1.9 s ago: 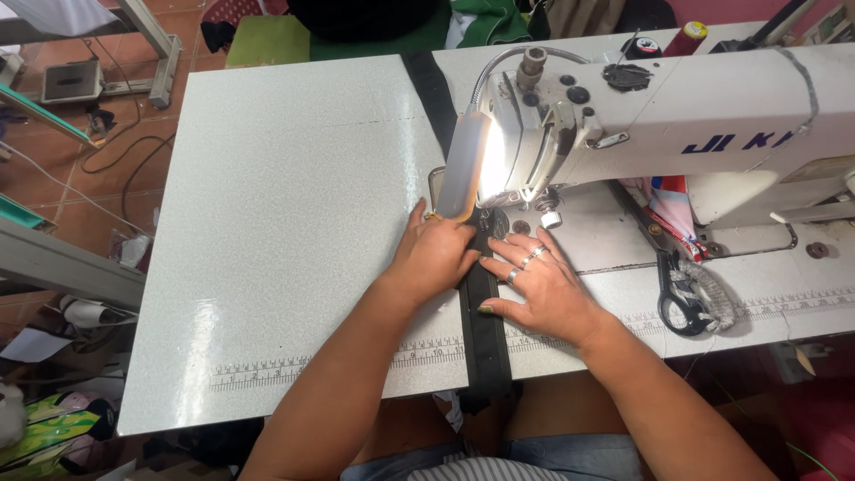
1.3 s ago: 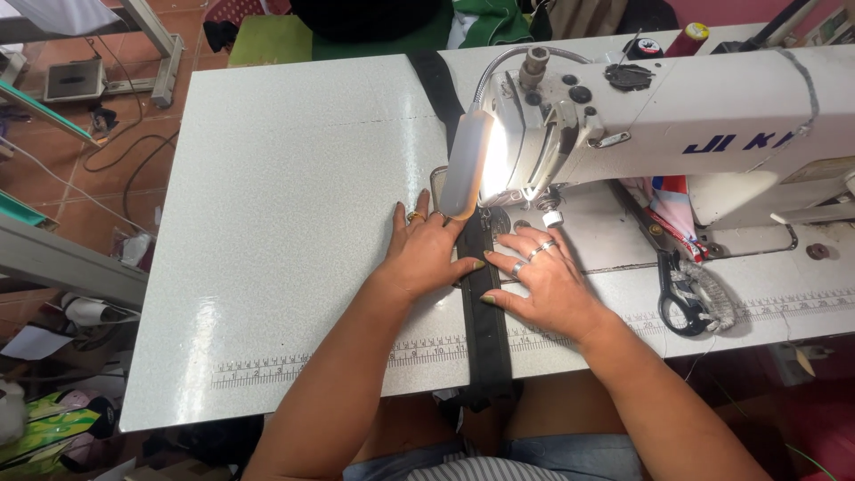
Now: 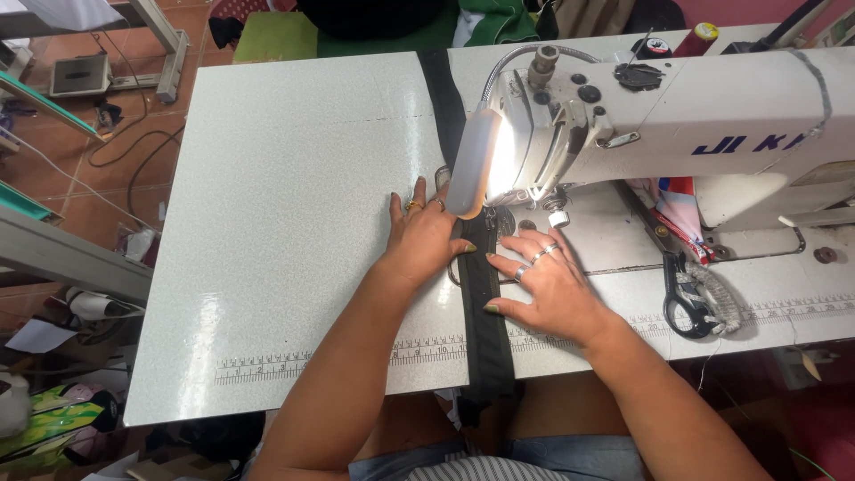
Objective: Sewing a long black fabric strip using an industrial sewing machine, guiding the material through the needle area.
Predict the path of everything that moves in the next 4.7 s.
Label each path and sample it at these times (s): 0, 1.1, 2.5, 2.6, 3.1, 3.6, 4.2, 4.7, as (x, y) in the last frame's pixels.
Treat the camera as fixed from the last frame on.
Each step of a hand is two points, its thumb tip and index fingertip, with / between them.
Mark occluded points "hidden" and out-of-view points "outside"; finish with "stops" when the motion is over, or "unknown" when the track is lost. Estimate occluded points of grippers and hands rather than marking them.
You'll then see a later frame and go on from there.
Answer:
left hand: (475, 248)/(455, 222) (491, 250)/(472, 197) (484, 247)/(472, 199) (483, 249)/(471, 200) (476, 250)/(464, 204) (472, 242)/(473, 199) (462, 241)/(468, 202) (474, 234)/(486, 208)
right hand: (485, 302)/(492, 262) (532, 320)/(529, 299) (748, 475)/(793, 440) (748, 475)/(794, 441) (701, 353)/(695, 348) (500, 229)/(498, 212) (480, 237)/(498, 215) (465, 247)/(487, 215)

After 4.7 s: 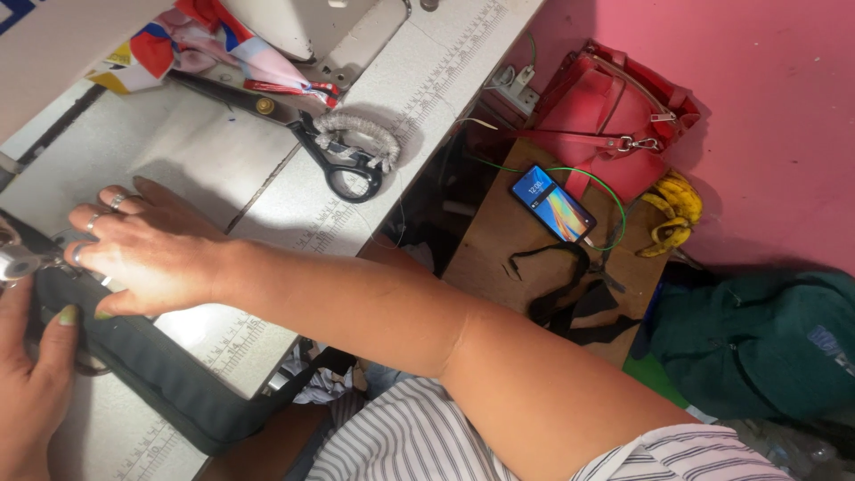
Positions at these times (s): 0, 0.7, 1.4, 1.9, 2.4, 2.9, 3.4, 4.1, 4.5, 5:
long black fabric strip: (110, 337) (117, 299) (78, 310) (81, 312) (84, 312) (77, 309) (75, 303) (94, 296) (96, 296) (85, 297)
left hand: (66, 311)/(47, 266) (111, 317)/(37, 271) (54, 318)/outside (112, 328)/(11, 278) (111, 311)/(37, 271) (103, 319)/outside (74, 311)/outside (113, 307)/(62, 272) (109, 320)/(23, 282) (80, 314)/outside
right hand: (102, 313)/(80, 258) (137, 294)/(108, 248) (140, 289)/(104, 269) (132, 312)/(100, 275) (126, 333)/(92, 293) (130, 318)/(96, 271) (146, 315)/(109, 250) (123, 325)/(102, 258) (151, 288)/(132, 231) (143, 286)/(120, 232)

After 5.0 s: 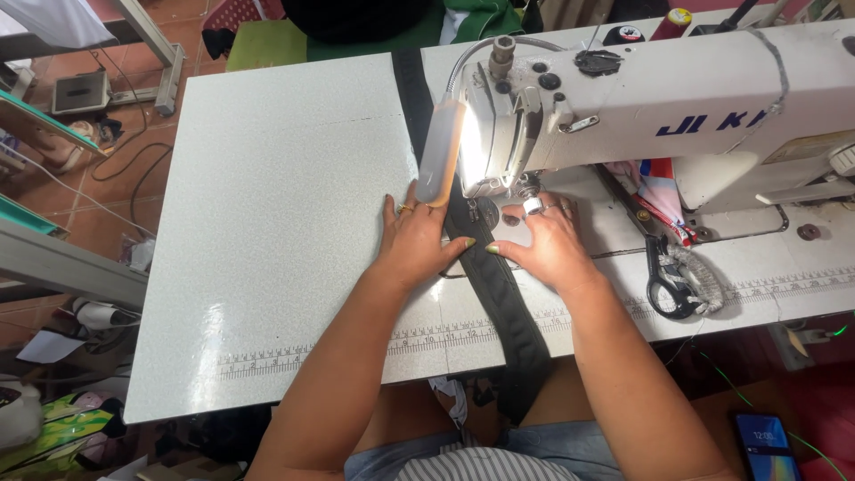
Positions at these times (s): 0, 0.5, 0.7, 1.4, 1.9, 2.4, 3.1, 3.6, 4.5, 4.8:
long black fabric strip: (468, 232) (464, 241) (462, 243) (464, 234) (463, 238) (465, 239) (464, 235) (461, 224) (454, 205) (452, 203)
left hand: (472, 239)/(445, 198) (462, 228)/(451, 211) (467, 241)/(467, 218) (472, 245)/(452, 202) (462, 227)/(438, 198) (467, 243)/(467, 218) (474, 253)/(450, 207) (470, 238)/(439, 204) (465, 240)/(462, 215) (466, 252)/(459, 209)
right hand: (493, 250)/(504, 215) (461, 262)/(486, 220) (457, 262)/(486, 219) (489, 256)/(502, 214) (487, 259)/(501, 218) (464, 264)/(488, 221) (487, 258)/(500, 221) (495, 254)/(507, 221) (458, 272)/(468, 252) (470, 264)/(479, 245)

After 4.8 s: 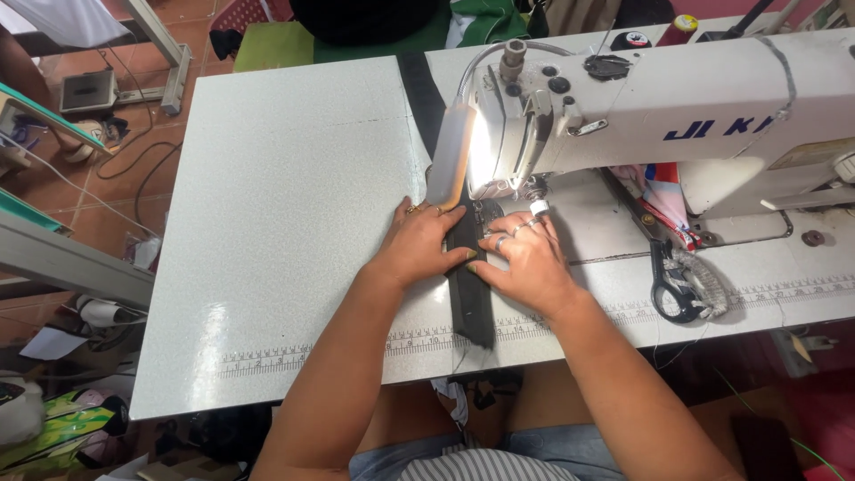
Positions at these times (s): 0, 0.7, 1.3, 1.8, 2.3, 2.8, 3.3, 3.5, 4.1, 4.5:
long black fabric strip: (457, 204) (444, 188) (445, 167) (444, 161) (433, 157) (425, 157) (429, 139) (428, 137) (416, 140) (416, 140)
left hand: (470, 253)/(463, 210) (480, 245)/(446, 204) (469, 233)/(466, 203) (464, 246)/(462, 205) (484, 258)/(456, 205) (481, 252)/(453, 201) (477, 237)/(462, 203) (470, 232)/(458, 199) (462, 220)/(446, 196) (457, 224)/(440, 201)
right hand: (474, 265)/(483, 246) (498, 255)/(495, 231) (469, 270)/(480, 238) (459, 281)/(477, 247) (490, 264)/(488, 237) (500, 252)/(494, 235) (481, 261)/(482, 243) (475, 263)/(476, 242) (489, 246)/(493, 236) (499, 237)/(500, 231)

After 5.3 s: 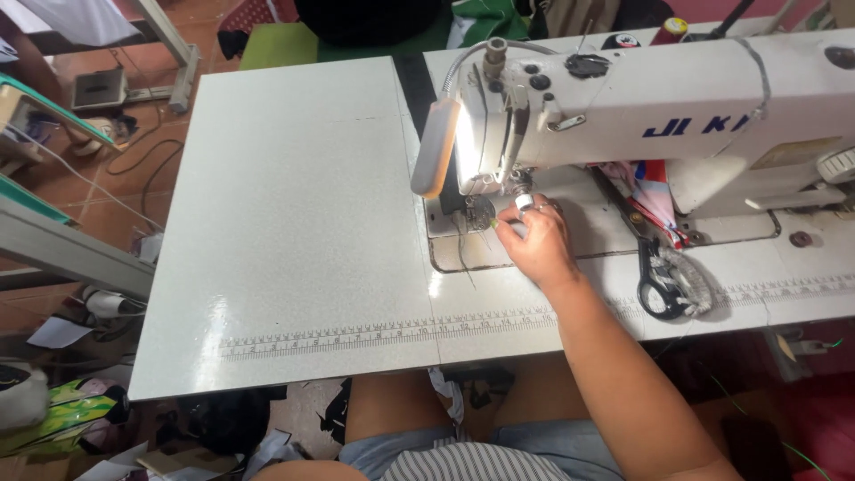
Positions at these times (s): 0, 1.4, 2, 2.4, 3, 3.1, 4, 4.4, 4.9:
long black fabric strip: (419, 107) (421, 118) (393, 210) (341, 341) (426, 391) (434, 384) (489, 345) (485, 352) (488, 322)
left hand: (590, 364)/(615, 321) (430, 199)/(426, 147) (416, 207)/(406, 171) (419, 385)/(380, 346) (443, 358)/(407, 313) (473, 448)/(445, 430) (493, 310)/(463, 284) (498, 441)/(480, 416) (475, 259)/(465, 231)
right hand: (501, 224)/(502, 221) (504, 226)/(511, 216) (502, 233)/(508, 219) (502, 228)/(505, 217) (501, 231)/(504, 222) (499, 231)/(502, 220) (498, 238)/(503, 222) (497, 228)/(501, 219) (487, 235)/(489, 215)

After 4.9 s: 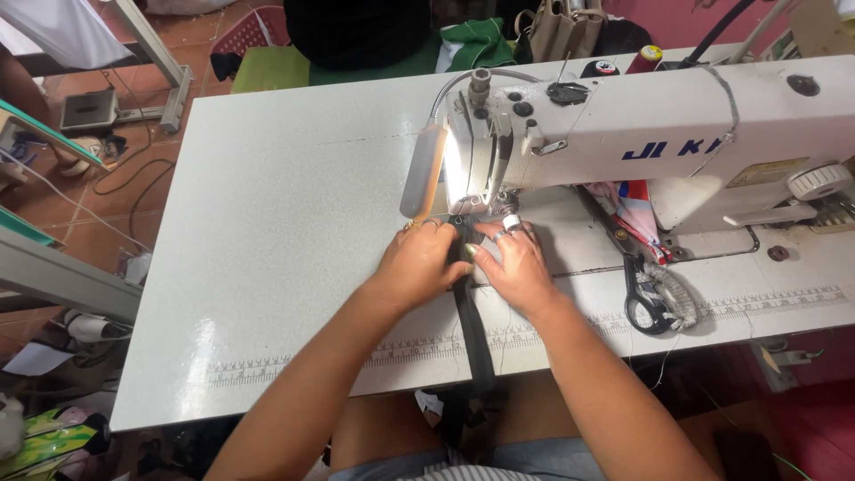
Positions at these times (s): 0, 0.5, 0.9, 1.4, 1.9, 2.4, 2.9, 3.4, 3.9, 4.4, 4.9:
long black fabric strip: (476, 334) (467, 323) (459, 316) (465, 315) (467, 323) (467, 323) (466, 324) (470, 346) (491, 365) (489, 366) (486, 352)
left hand: (462, 271)/(452, 244) (458, 326)/(452, 273) (452, 287)/(446, 285) (465, 285)/(450, 238) (463, 280)/(449, 235) (462, 279)/(449, 235) (462, 279)/(449, 234) (478, 341)/(480, 324) (517, 463)/(477, 462) outside (495, 321)/(464, 268)
right hand: (473, 248)/(476, 228) (471, 252)/(474, 237) (459, 269)/(457, 245) (473, 264)/(470, 240) (475, 254)/(474, 245) (488, 246)/(487, 238) (474, 253)/(471, 234) (475, 243)/(475, 226) (482, 246)/(487, 231) (479, 247)/(484, 231) (476, 253)/(480, 230)

